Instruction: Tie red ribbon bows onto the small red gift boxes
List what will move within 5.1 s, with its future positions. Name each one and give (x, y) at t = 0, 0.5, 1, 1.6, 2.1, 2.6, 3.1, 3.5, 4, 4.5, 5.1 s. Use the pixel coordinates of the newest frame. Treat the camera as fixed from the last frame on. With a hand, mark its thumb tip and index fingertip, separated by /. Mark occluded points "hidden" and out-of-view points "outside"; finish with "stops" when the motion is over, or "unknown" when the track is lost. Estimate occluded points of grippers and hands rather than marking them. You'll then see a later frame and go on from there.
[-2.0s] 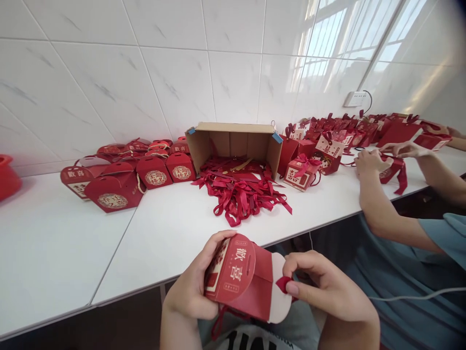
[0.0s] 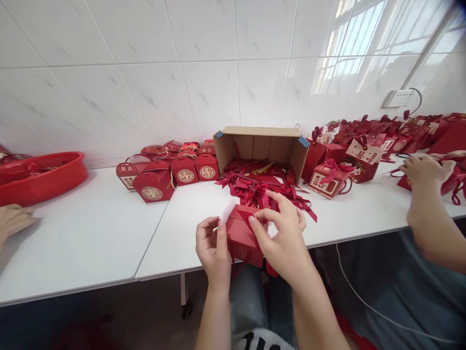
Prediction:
red gift box with cord handle: (245, 235) (242, 237) (245, 240) (247, 241) (247, 240) (248, 238) (250, 212) (254, 230) (249, 215) (247, 212) (250, 216)
red satin ribbon: (268, 264) (238, 209) (244, 211) (249, 215) (247, 215) (259, 251) (225, 202) (227, 208) (232, 183) (227, 196) (255, 195)
left hand: (221, 222)/(218, 219) (224, 223)/(221, 221) (233, 206)/(232, 207) (230, 208)/(232, 206) (231, 206)/(233, 207) (228, 209)/(224, 221) (179, 207)/(180, 212) (175, 206)/(172, 211) (134, 166)/(125, 170) (180, 204)/(177, 205) (246, 202)/(251, 204)
right hand: (253, 217)/(252, 224) (241, 214)/(240, 223) (241, 211)/(240, 219) (245, 210)/(240, 222) (244, 210)/(239, 222) (279, 218)/(268, 200) (312, 209)/(310, 210) (310, 210)/(309, 211) (336, 189)/(333, 188) (308, 209)/(307, 212) (272, 218)/(267, 223)

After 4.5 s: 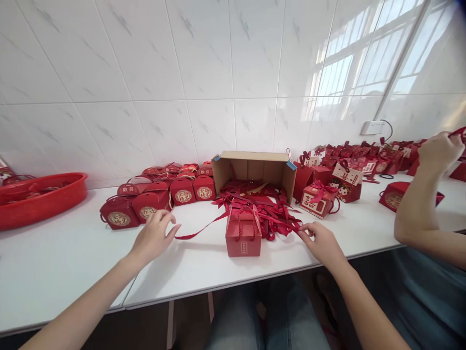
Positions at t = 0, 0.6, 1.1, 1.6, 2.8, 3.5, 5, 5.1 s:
red satin ribbon: (222, 216) (244, 215) (244, 215) (243, 214) (244, 211) (243, 216) (221, 205) (219, 201)
left hand: (179, 224)/(175, 225) (240, 222)/(245, 224) (224, 248)/(227, 263) (226, 213)/(237, 215) (221, 201)/(226, 197) (208, 220)/(206, 219) (205, 161)/(210, 166) (212, 156)/(216, 161)
right hand: (300, 230)/(300, 233) (265, 238)/(262, 243) (281, 217)/(273, 213) (271, 207)/(275, 207) (284, 201)/(286, 198) (284, 224)/(287, 224) (287, 177)/(287, 172) (285, 168)/(283, 164)

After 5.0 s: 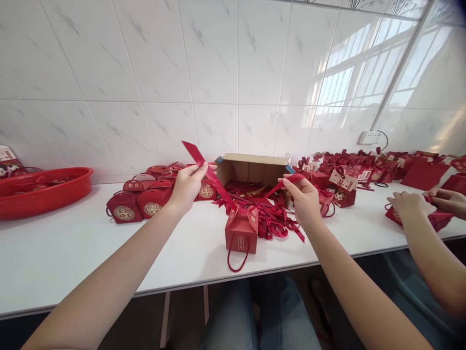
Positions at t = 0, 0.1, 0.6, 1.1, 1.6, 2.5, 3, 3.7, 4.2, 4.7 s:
red gift box with cord handle: (242, 231) (242, 231) (242, 231) (242, 231) (242, 231) (242, 231) (248, 235) (248, 233) (248, 233) (256, 241)
red satin ribbon: (227, 198) (226, 194) (233, 187) (235, 184) (236, 185) (234, 184) (246, 221) (248, 219) (249, 222) (252, 210)
left hand: (212, 161)/(215, 166) (218, 157)/(220, 162) (231, 144)/(236, 154) (237, 140)/(244, 149) (241, 142)/(246, 157) (238, 164)/(251, 176) (183, 225)/(185, 224) (242, 222)/(230, 211) (227, 230)/(223, 232) (248, 215)/(253, 208)
right hand: (285, 179)/(285, 175) (283, 170)/(281, 167) (273, 149)/(271, 148) (268, 145)/(265, 148) (261, 145)/(262, 148) (258, 174)/(243, 174) (311, 224)/(308, 227) (257, 216)/(264, 222) (270, 219)/(281, 228) (258, 210)/(259, 217)

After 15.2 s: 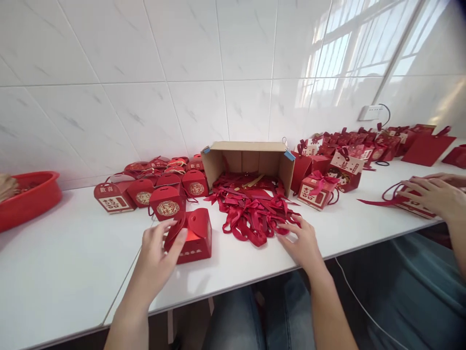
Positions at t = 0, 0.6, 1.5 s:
red satin ribbon: (282, 230) (269, 279) (218, 302)
left hand: (181, 233)/(175, 225) (294, 343)/(294, 285) (166, 321)/(182, 327)
right hand: (281, 234)/(281, 226) (284, 293)/(279, 292) (263, 287)/(259, 291)

